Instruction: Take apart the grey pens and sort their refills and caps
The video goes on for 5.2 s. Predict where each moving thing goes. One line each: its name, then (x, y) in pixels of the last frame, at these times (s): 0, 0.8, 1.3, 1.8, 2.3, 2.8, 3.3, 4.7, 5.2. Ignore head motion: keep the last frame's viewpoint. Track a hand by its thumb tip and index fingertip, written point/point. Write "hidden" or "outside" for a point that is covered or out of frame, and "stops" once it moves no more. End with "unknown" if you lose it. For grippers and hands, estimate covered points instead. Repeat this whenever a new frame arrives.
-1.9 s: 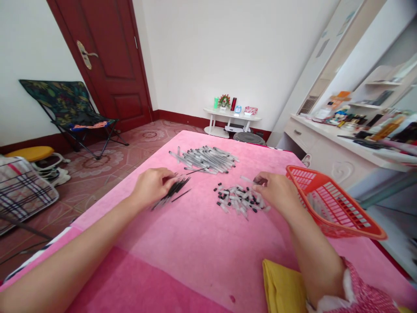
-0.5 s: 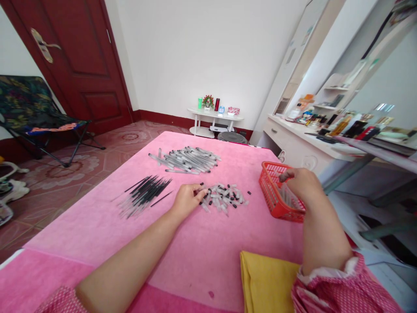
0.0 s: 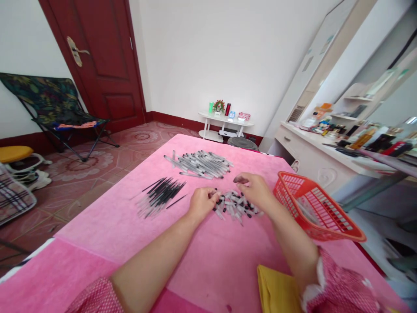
grey pen: hidden hidden (220, 191) (228, 185) (235, 184) (234, 185) (236, 185) (238, 184) (246, 182)
left hand: (219, 193)/(218, 200) (218, 193)/(218, 200) (206, 179)/(207, 174) (210, 182)/(210, 179) (217, 189)/(217, 191) (208, 182)/(210, 198) (214, 185)/(214, 201) (217, 188)/(217, 196) (211, 183)/(213, 197)
right hand: (242, 184)/(234, 181) (222, 178)/(220, 177) (231, 203)/(225, 203) (242, 190)/(239, 188) (243, 181)/(242, 182) (242, 183)/(240, 181) (243, 183)/(241, 182) (245, 183)/(242, 181) (254, 180)/(252, 179)

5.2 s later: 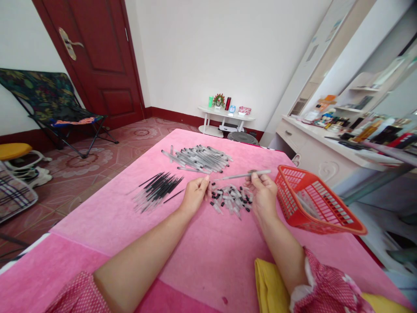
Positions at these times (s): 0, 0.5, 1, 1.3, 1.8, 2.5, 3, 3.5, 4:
grey pen: (245, 176) (240, 177) (251, 175) (247, 176) (248, 177) (234, 202) (233, 203) (234, 192) (244, 191)
black pen refill: (216, 180) (213, 186) (194, 180) (147, 183) hidden hidden hidden hidden hidden
left hand: (209, 177)/(211, 191) (211, 179)/(214, 186) (192, 179)/(190, 184) (149, 180)/(147, 185) (182, 173)/(186, 181) (224, 175)/(232, 174) (224, 175)/(223, 177) (199, 165)/(197, 170) (228, 181)/(227, 184)
right hand: (253, 173)/(251, 173) (250, 174)/(246, 175) (259, 173)/(255, 174) (255, 173)/(251, 174) (256, 172)/(251, 174) (230, 188)/(229, 198) (225, 191)/(226, 202) (232, 188)/(233, 192) (238, 177)/(240, 184)

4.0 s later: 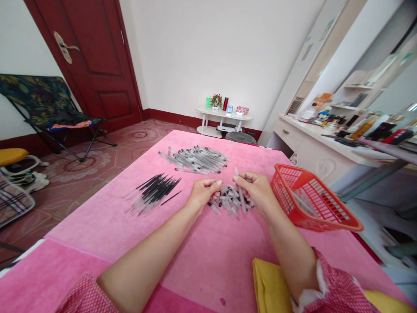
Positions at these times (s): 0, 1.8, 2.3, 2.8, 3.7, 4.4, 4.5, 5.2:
grey pen: (240, 190) (279, 168) hidden hidden hidden hidden hidden hidden
grey pen: hidden hidden hidden hidden (201, 174) (223, 184) (224, 184) (227, 182)
left hand: (225, 182)/(224, 184) (231, 202)/(229, 182) (232, 202)/(230, 184) (227, 197)/(227, 183) (200, 177)/(204, 173) (207, 177)/(206, 172) (208, 177)/(206, 171) (209, 176)/(210, 175)
right hand: (233, 177)/(237, 184) (278, 160)/(278, 161) unknown

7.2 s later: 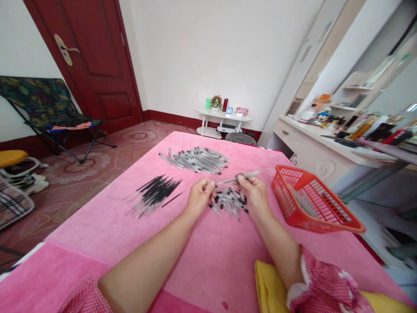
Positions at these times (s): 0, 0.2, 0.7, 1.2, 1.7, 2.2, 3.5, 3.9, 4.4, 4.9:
grey pen: (236, 179) (235, 179) (236, 179) (250, 175) (243, 178) (294, 162) (229, 202) (227, 209) (224, 201) (233, 194)
left hand: (214, 180)/(215, 192) (207, 177)/(212, 193) (210, 179)/(215, 193) (225, 194)/(225, 188) (225, 190)/(226, 191) (216, 184)/(217, 189) (219, 176)/(225, 176) (219, 181)/(223, 182) (200, 167)/(201, 172) (188, 163)/(188, 166)
right hand: (239, 176)/(237, 176) (238, 177)/(236, 176) (239, 176)/(237, 177) (253, 171)/(252, 174) (248, 173)/(246, 177) (295, 160)/(291, 161) (226, 186)/(220, 196) (223, 192)/(221, 203) (218, 199)/(224, 208) (226, 186)/(229, 195)

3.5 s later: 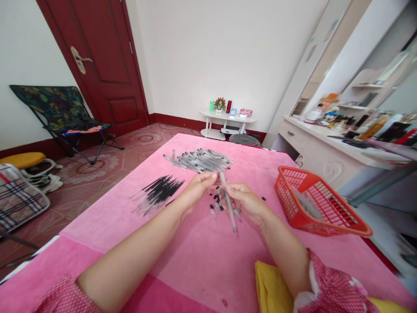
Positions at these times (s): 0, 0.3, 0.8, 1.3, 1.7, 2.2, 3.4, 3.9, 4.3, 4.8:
grey pen: (229, 202) (227, 209) (225, 201) (233, 195) (232, 197) (238, 191) (297, 173) hidden hidden hidden
grey pen: hidden hidden hidden hidden hidden hidden hidden hidden (214, 169) (232, 179)
left hand: (219, 176)/(226, 177) (219, 181)/(223, 183) (201, 168)/(202, 172) (190, 164)/(191, 167) (191, 164)/(191, 166) (213, 181)/(209, 181) (211, 186)/(213, 183) (210, 187)/(214, 185) (209, 187)/(213, 184) (217, 191)/(217, 186)
right hand: (225, 186)/(221, 196) (222, 192)/(221, 202) (219, 199)/(224, 208) (227, 186)/(230, 196) (226, 186)/(228, 195) (232, 181)/(234, 191) (296, 171)/(299, 171) (217, 172)/(214, 169) (215, 172)/(215, 170) (224, 180)/(228, 179)

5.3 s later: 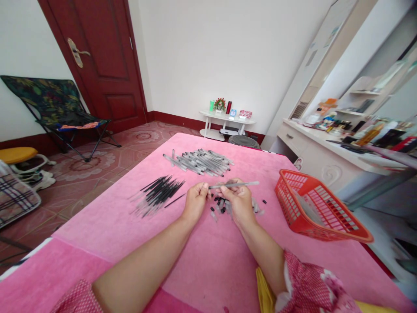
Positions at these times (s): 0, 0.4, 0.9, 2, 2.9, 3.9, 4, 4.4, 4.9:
grey pen: (233, 185) (235, 184) (234, 185) (236, 183) (238, 180) (247, 178) (247, 178) (246, 178) (218, 197)
black pen refill: hidden hidden hidden hidden (216, 190) (159, 185) (160, 184) hidden hidden
left hand: (210, 184)/(210, 196) (212, 185)/(214, 197) (209, 182)/(212, 202) (212, 185)/(213, 200) (219, 189)/(217, 198) (154, 187)/(150, 189) (158, 184)/(152, 183) (216, 171)/(226, 182) (211, 174)/(217, 172)
right hand: (222, 186)/(227, 185) (223, 186)/(228, 185) (222, 188)/(227, 185) (225, 186)/(231, 184) (227, 185)/(230, 184) (240, 179)/(242, 180) (240, 180)/(241, 180) (238, 180)/(238, 181) (216, 208)/(213, 209)

